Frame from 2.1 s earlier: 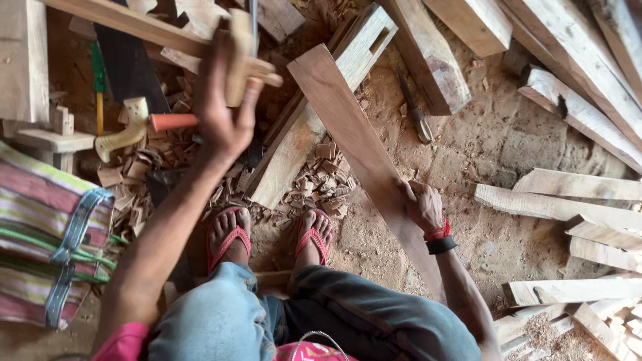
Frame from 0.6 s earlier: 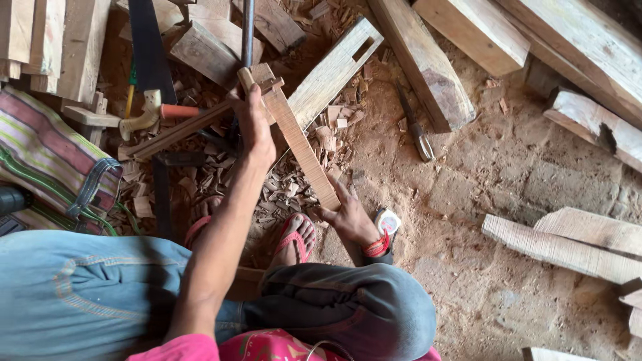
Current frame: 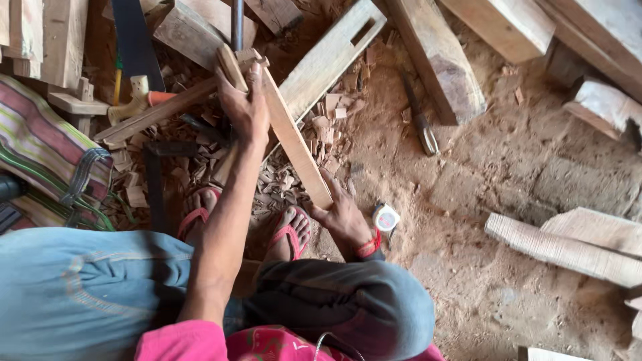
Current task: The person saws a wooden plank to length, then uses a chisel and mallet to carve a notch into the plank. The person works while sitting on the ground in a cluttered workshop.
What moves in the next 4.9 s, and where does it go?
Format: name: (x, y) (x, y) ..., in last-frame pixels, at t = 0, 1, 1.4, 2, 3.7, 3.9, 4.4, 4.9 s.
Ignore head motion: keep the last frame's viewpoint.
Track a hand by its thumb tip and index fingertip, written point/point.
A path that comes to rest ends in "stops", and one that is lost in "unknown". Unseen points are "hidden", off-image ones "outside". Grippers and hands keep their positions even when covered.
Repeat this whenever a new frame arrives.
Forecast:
long wooden plank: (314, 186) (313, 183) (314, 184) (319, 185) (342, 222) (324, 216) (351, 220) (440, 173)
wooden marking gauge: (201, 92) (198, 133) (176, 76) (158, 82) hidden hidden hidden outside
left hand: (258, 71)/(226, 55) (273, 105)/(230, 87) (247, 40)/(197, 26) (247, 43)/(201, 28) outside (273, 43)/(271, 34) (250, 30)/(248, 12) (283, 152)/(246, 94)
right hand: (311, 208)/(325, 171) (310, 207)/(325, 170) (308, 204)/(321, 164) (310, 202)/(326, 162) (308, 204)/(324, 165) (328, 257)/(352, 209) (373, 279)/(376, 231) (447, 193)/(456, 154)

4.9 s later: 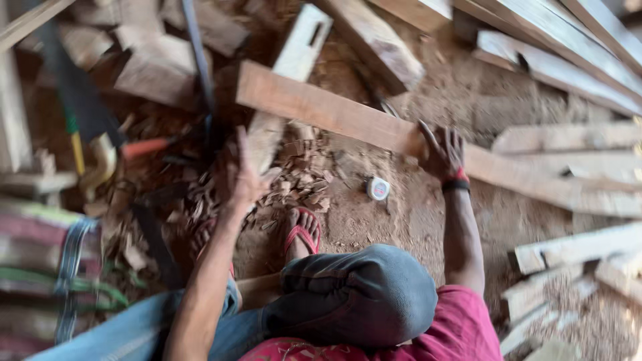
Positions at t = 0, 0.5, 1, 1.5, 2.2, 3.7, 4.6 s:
long wooden plank: (411, 140) (401, 138) (400, 133) (408, 151) (409, 150) (410, 141) (413, 142)
hand saw with cream handle: (80, 100) (80, 100) (80, 100) (92, 97) outside (249, 107) (256, 93)
left hand: (278, 166)/(230, 123) (276, 174)/(239, 129) (274, 170)/(239, 119) (126, 149)/(77, 125) (40, 179)/outside (232, 191)/(223, 166) (243, 163)/(235, 140)
right hand: (422, 155)/(420, 120) (413, 170)/(414, 120) (403, 158)/(416, 110) (315, 146)/(314, 99) (265, 111)/(291, 75) (262, 98)/(278, 44) (264, 99)/(275, 40)

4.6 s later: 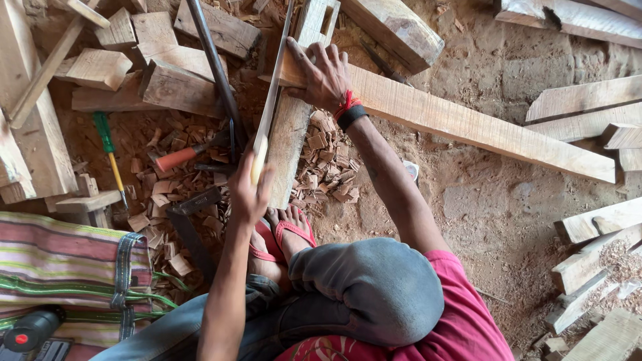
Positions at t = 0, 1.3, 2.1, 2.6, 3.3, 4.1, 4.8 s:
hand saw with cream handle: (274, 90) (269, 116) (262, 154) (280, 47) (281, 46) (271, 100) (269, 113)
left hand: (272, 161)/(261, 140) (269, 189)/(255, 168) (265, 251)/(258, 247) (280, 118)/(269, 95) (281, 118)/(271, 96) (272, 173)/(268, 155) (268, 177)/(256, 162)

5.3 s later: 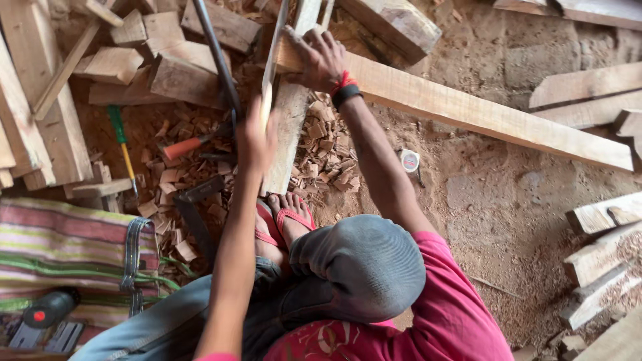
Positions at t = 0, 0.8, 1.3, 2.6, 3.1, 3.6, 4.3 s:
hand saw with cream handle: (277, 40) (277, 33) (265, 98) (260, 129) (258, 130) (274, 52) (187, 208)
left hand: (277, 103)/(274, 95) (279, 94)/(276, 86) (263, 177)/(251, 157) (256, 222)/(247, 214) (255, 226)/(248, 212) (273, 114)/(261, 88) (210, 310)/(181, 296)
right hand: (279, 81)/(276, 15) (276, 82)/(278, 16) (277, 78)/(280, 15) (277, 82)/(282, 17) (279, 84)/(285, 15) (278, 75)/(281, 10) (299, 79)/(299, 25)

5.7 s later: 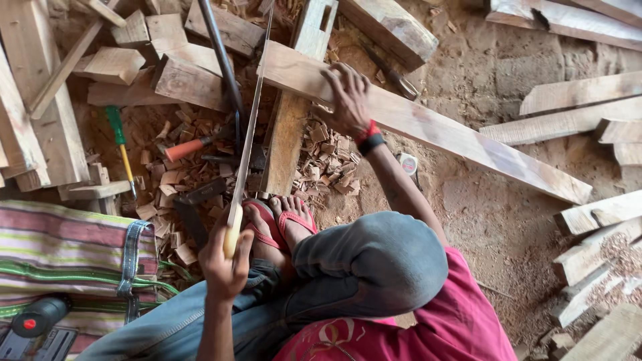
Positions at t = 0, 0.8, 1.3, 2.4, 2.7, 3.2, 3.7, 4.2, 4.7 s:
hand saw with cream handle: (249, 135) (272, 86) (280, 65) (261, 120) (263, 113) (256, 138) (285, 36) (276, 71) (254, 152)
left hand: (248, 232)/(233, 217) (261, 161)/(255, 149) (275, 126)/(266, 108) (254, 200)/(250, 189) (256, 198)/(249, 185) (246, 233)/(237, 215) (279, 102)/(276, 97) (271, 132)/(267, 121) (239, 253)/(228, 236)
right hand: (308, 109)/(322, 65) (282, 106)/(289, 46) (282, 108)/(289, 50) (284, 107)/(289, 54) (279, 106)/(290, 51) (288, 106)/(287, 51) (280, 108)/(287, 50) stops

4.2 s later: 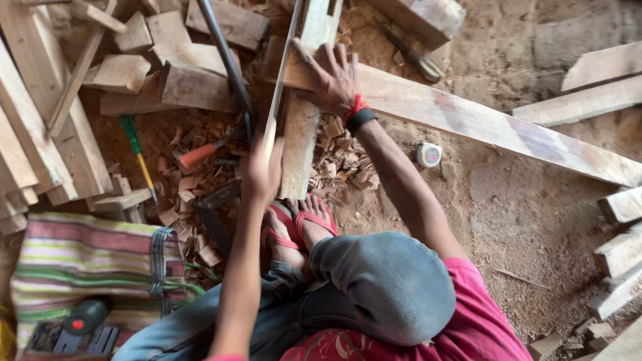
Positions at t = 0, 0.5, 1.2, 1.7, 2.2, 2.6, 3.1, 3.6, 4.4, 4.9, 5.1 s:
hand saw with cream handle: (283, 70) (267, 152) (269, 137) (276, 109) (258, 192) (290, 27) (289, 19) (257, 199) (253, 193) (268, 117) (284, 52)
left hand: (282, 136)/(277, 124) (260, 256)/(248, 240) (260, 243)/(248, 229) (272, 191)/(265, 173) (256, 285)/(244, 267) (287, 93)/(284, 95) (291, 67)/(285, 65) (251, 302)/(236, 283) (248, 305)/(231, 295) (266, 198)/(265, 190) (285, 121)/(279, 106)
right hand: (293, 96)/(294, 39) (293, 100)/(296, 40) (292, 95)/(297, 35) (329, 81)/(323, 49) (338, 83)/(326, 45) (333, 83)/(321, 41) (333, 88)/(317, 42) (332, 86)/(322, 45) (334, 79)/(317, 40) stops

